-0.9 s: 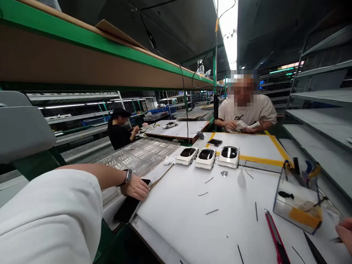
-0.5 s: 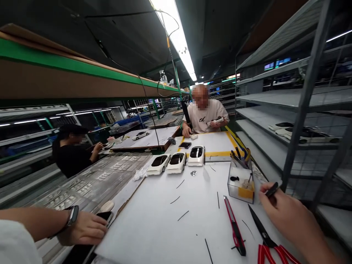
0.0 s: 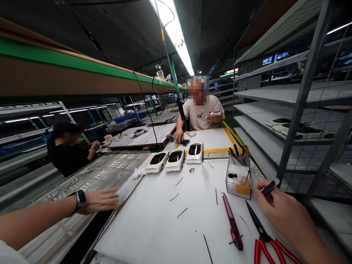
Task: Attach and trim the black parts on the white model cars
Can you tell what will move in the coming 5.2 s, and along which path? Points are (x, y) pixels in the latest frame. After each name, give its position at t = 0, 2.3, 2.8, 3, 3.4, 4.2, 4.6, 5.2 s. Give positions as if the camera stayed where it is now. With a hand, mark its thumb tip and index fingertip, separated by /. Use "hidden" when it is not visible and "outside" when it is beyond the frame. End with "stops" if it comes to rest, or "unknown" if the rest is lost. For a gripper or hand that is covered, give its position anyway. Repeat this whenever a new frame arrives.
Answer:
white model car with black roof: hidden hidden hidden hidden (175, 227) (181, 228) (179, 225) (179, 220)
black tweezers: (268, 188) hidden hidden hidden (207, 213) (214, 250) (216, 248) (215, 229)

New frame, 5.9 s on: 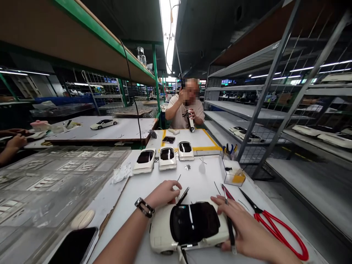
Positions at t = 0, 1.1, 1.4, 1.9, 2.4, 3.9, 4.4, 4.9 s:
white model car with black roof: (191, 227) (194, 216) (194, 218) (198, 216) (199, 216) (198, 221) (197, 217) (192, 212)
black tweezers: (229, 219) (269, 247) (241, 246) (229, 263) (216, 255) (235, 233) (241, 196) (195, 171)
left hand: (180, 192)/(181, 192) (171, 252)/(174, 199) (175, 251)/(174, 199) (188, 249)/(177, 199) (189, 251)/(178, 201) (201, 228)/(208, 223) (206, 228)/(208, 233) (205, 226)/(208, 233)
right hand: (226, 245)/(219, 219) (256, 240)/(229, 220) (231, 238)/(226, 241) (215, 243)/(219, 248) (209, 238)/(215, 252) (225, 239)/(233, 237) (233, 193)/(237, 197) (192, 173)/(195, 171)

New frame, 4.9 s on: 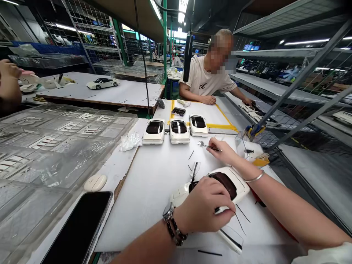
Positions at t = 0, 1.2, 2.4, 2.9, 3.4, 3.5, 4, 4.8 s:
white model car with black roof: (215, 191) (212, 188) (223, 188) (231, 192) stops
black tweezers: (212, 148) (213, 151) (275, 197) (297, 237) (293, 234) stops
left hand: (232, 208)/(234, 214) (232, 209)/(234, 214) (235, 206)/(237, 208) (239, 211)/(241, 213) (240, 211)/(242, 214) (239, 211)/(242, 214) (239, 211)/(243, 214) (242, 215)/(242, 216)
right hand: (208, 150)/(212, 149) (209, 152)/(212, 151) (275, 193)/(280, 200) (289, 231)/(294, 237) (283, 227)/(290, 235) stops

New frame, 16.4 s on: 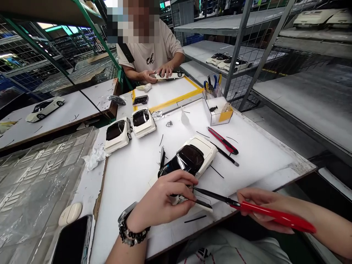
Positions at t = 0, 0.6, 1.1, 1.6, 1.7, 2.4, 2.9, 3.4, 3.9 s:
white model car with black roof: (186, 163) (186, 162) (186, 162) (185, 164) (184, 164) (181, 170) (178, 179) stops
red-handled scissors: hidden (254, 207) (254, 207) (267, 158) (268, 154) (249, 168) (222, 186) stops
small white glue bottle: (185, 118) (185, 118) (185, 118) (185, 118) (185, 118) (184, 114) (244, 173) (206, 180) (205, 182)
left hand: (191, 201)/(197, 205) (192, 201)/(197, 204) (193, 203)/(197, 206) (197, 220)/(192, 223) (196, 219)/(192, 222) (194, 204)/(173, 210) (184, 173)/(193, 176) (187, 177)/(191, 182) (186, 178)/(189, 186)

